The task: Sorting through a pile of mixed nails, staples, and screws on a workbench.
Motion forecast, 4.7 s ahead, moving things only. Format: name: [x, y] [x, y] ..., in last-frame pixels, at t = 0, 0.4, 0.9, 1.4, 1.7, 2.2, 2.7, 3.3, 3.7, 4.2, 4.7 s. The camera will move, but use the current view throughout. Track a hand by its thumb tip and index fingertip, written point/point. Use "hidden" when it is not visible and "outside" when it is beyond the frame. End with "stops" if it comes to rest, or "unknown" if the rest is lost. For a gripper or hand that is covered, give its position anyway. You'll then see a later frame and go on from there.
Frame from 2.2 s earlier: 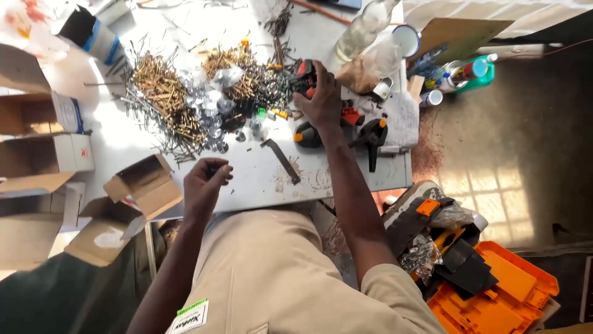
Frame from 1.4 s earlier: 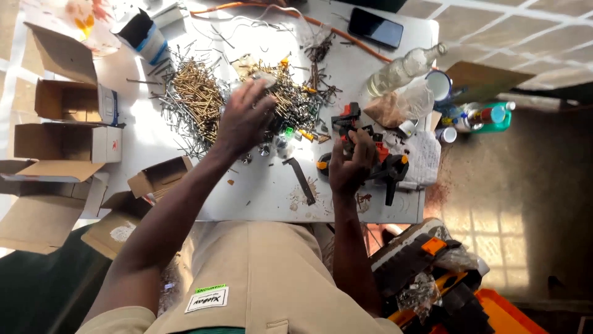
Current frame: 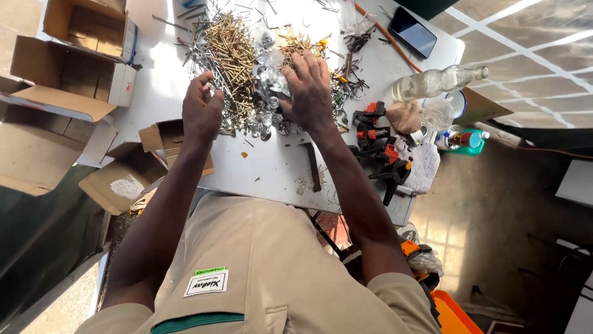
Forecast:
flat dark metal bar: [312, 165] [312, 165] [312, 165] [312, 165] [318, 156] [351, 172] [321, 165] [308, 164] stops
left hand: [220, 93]/[213, 75] [259, 95]/[250, 70] [238, 82]/[237, 70] [245, 88]/[241, 74] [322, 147]/[326, 138] [299, 135]/[303, 134] [294, 131]/[298, 127] [299, 126]/[302, 121] [302, 123]/[307, 119] [345, 148]/[336, 152] [308, 138]/[297, 140]
right hand: [278, 96]/[284, 70] [304, 93]/[309, 94] [297, 123]/[299, 117] [328, 156]/[339, 158] [320, 169]/[329, 171] [361, 172]/[358, 172] [324, 171]/[330, 170] [349, 142]/[349, 140] [351, 144]/[348, 145] [336, 159]/[330, 153] [336, 183]/[341, 201]

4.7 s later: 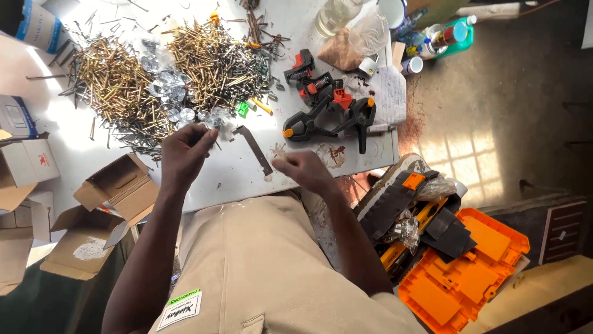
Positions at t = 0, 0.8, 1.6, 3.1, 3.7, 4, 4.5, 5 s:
left hand: [216, 130]/[212, 135] [189, 161]/[189, 161] [202, 129]/[204, 134] [245, 158]/[246, 143] [266, 165]/[265, 153] [267, 163]/[268, 154] [215, 143]/[217, 146] [215, 154]/[223, 166]
right hand: [274, 160]/[291, 175] [237, 2]/outside [221, 150]/[219, 149] [246, 132]/[231, 132] [265, 130]/[255, 137] [274, 130]/[260, 138] [343, 87]/[340, 92] [352, 73]/[355, 76]

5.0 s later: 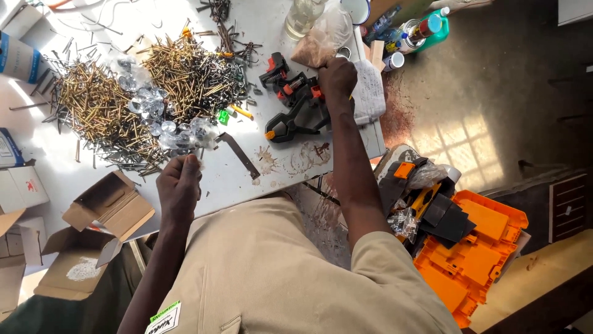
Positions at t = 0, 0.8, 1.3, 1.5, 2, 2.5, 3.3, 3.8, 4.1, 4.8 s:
small plain cardboard box: [109, 206] [109, 206] [109, 206] [109, 206] [106, 211] [65, 210] [51, 197] stops
small cardboard box with white patch: [78, 262] [78, 262] [78, 262] [78, 262] [64, 265] [57, 276] [29, 273] stops
small clear plastic hardware packets: hidden hidden hidden hidden hidden hidden [188, 142] [192, 149] [226, 146] [237, 116]
left hand: [191, 155]/[201, 168] [191, 141]/[206, 173] [135, 222]/[154, 250] [151, 264]/[162, 271] [81, 274]/[72, 267] [72, 274]/[86, 270] [162, 237]/[162, 258] [188, 163]/[171, 148] [203, 163]/[199, 148] [102, 83]/[95, 60]
right hand: [325, 69]/[329, 72] [199, 180]/[196, 177] [171, 174]/[175, 164] [164, 185]/[167, 173] [102, 195]/[136, 198] [96, 209]/[106, 216] [198, 129]/[199, 120] [216, 137]/[217, 122] [230, 128]/[230, 105] [232, 140]/[225, 139]

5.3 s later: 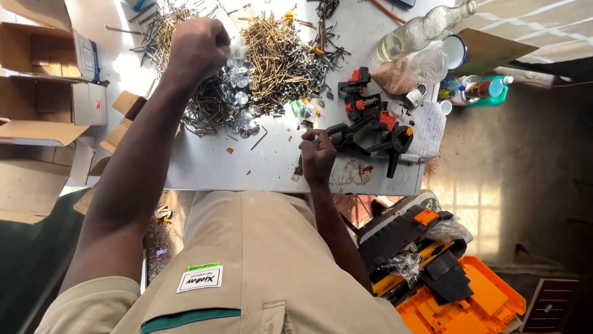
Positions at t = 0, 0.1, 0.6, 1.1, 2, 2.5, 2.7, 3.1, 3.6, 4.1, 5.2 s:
small clear plastic hardware packets: [303, 110] [303, 110] [302, 110] [300, 115] [276, 156] [266, 142] [274, 146] [265, 138] [288, 150] [294, 150] [253, 131]
left hand: [224, 46]/[227, 46] [220, 42]/[220, 43] [248, 51]/[237, 49] [203, 41]/[200, 50] [264, 101]/[254, 96] [255, 91]/[245, 84] [237, 86]/[231, 84] [257, 120]/[248, 106] [214, 43]/[206, 38] [235, 15]/[226, 12] [270, 106]/[292, 107]
right hand: [303, 144]/[302, 140] [303, 138]/[302, 135] [294, 117]/[308, 109] [288, 118]/[310, 120] [284, 115]/[274, 150] [266, 130]/[255, 109] [278, 114]/[251, 113] [273, 116]/[256, 113] [300, 123]/[270, 123] [308, 123]/[278, 125] [252, 131]/[258, 121]

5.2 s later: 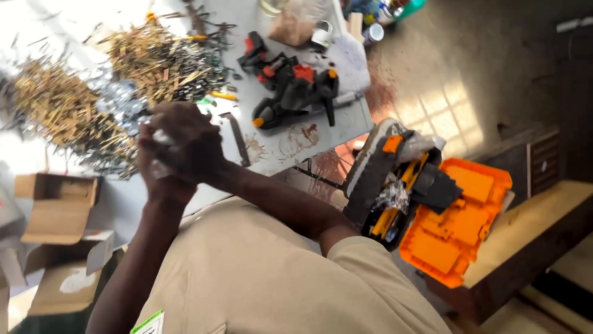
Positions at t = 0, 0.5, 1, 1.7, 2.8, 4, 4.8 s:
flat dark metal bar: [238, 138] [238, 138] [238, 138] [238, 138] [238, 138] [231, 135] [225, 129]
small clear plastic hardware packets: [163, 148] [272, 131] [431, 167] hidden hidden hidden hidden
crumpled clear plastic bag: [418, 146] [418, 146] [418, 146] [420, 148] [439, 75] hidden hidden
left hand: [146, 117]/[176, 107] [255, 112]/[281, 122] [246, 103]/[268, 117] [177, 107]/[199, 108] [157, 103]/[175, 95] [151, 181]/[147, 181] [150, 181]/[131, 165]
right hand: [157, 150]/[158, 136] [265, 121]/[273, 118] [441, 163]/[434, 169] [422, 152]/[416, 154] [450, 80]/[468, 78] [227, 144]/[239, 140] [193, 148]/[198, 146]

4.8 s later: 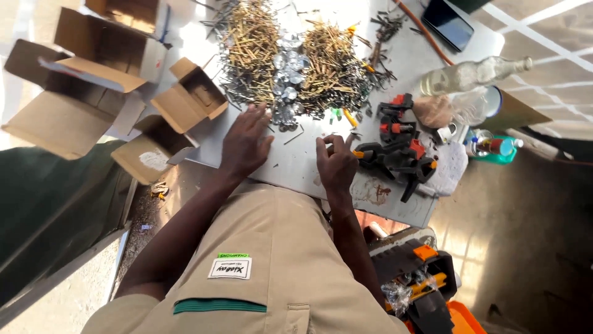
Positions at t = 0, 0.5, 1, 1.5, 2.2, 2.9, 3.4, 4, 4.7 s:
small hex key: [295, 135] [295, 135] [295, 135] [308, 132] [307, 131] hidden hidden hidden hidden
handful of crystal upholstery buttons: [285, 121] [285, 121] [285, 121] [285, 121] [278, 126] [320, 135] [321, 132] [284, 137] [267, 133]
left hand: [271, 137]/[271, 116] [269, 135]/[272, 119] [271, 136]/[273, 119] [274, 136]/[275, 122] [284, 133]/[284, 122] [282, 119]/[287, 111] [287, 121]/[295, 111] [274, 111]/[287, 127] [265, 118]/[277, 119]
right hand: [321, 140]/[325, 141] [283, 128]/[290, 117] [313, 121]/[319, 113] [333, 127]/[329, 126] [325, 133]/[318, 129] [364, 129]/[324, 112] [369, 129]/[328, 108] [286, 141]/[286, 117] [302, 117]/[308, 116]

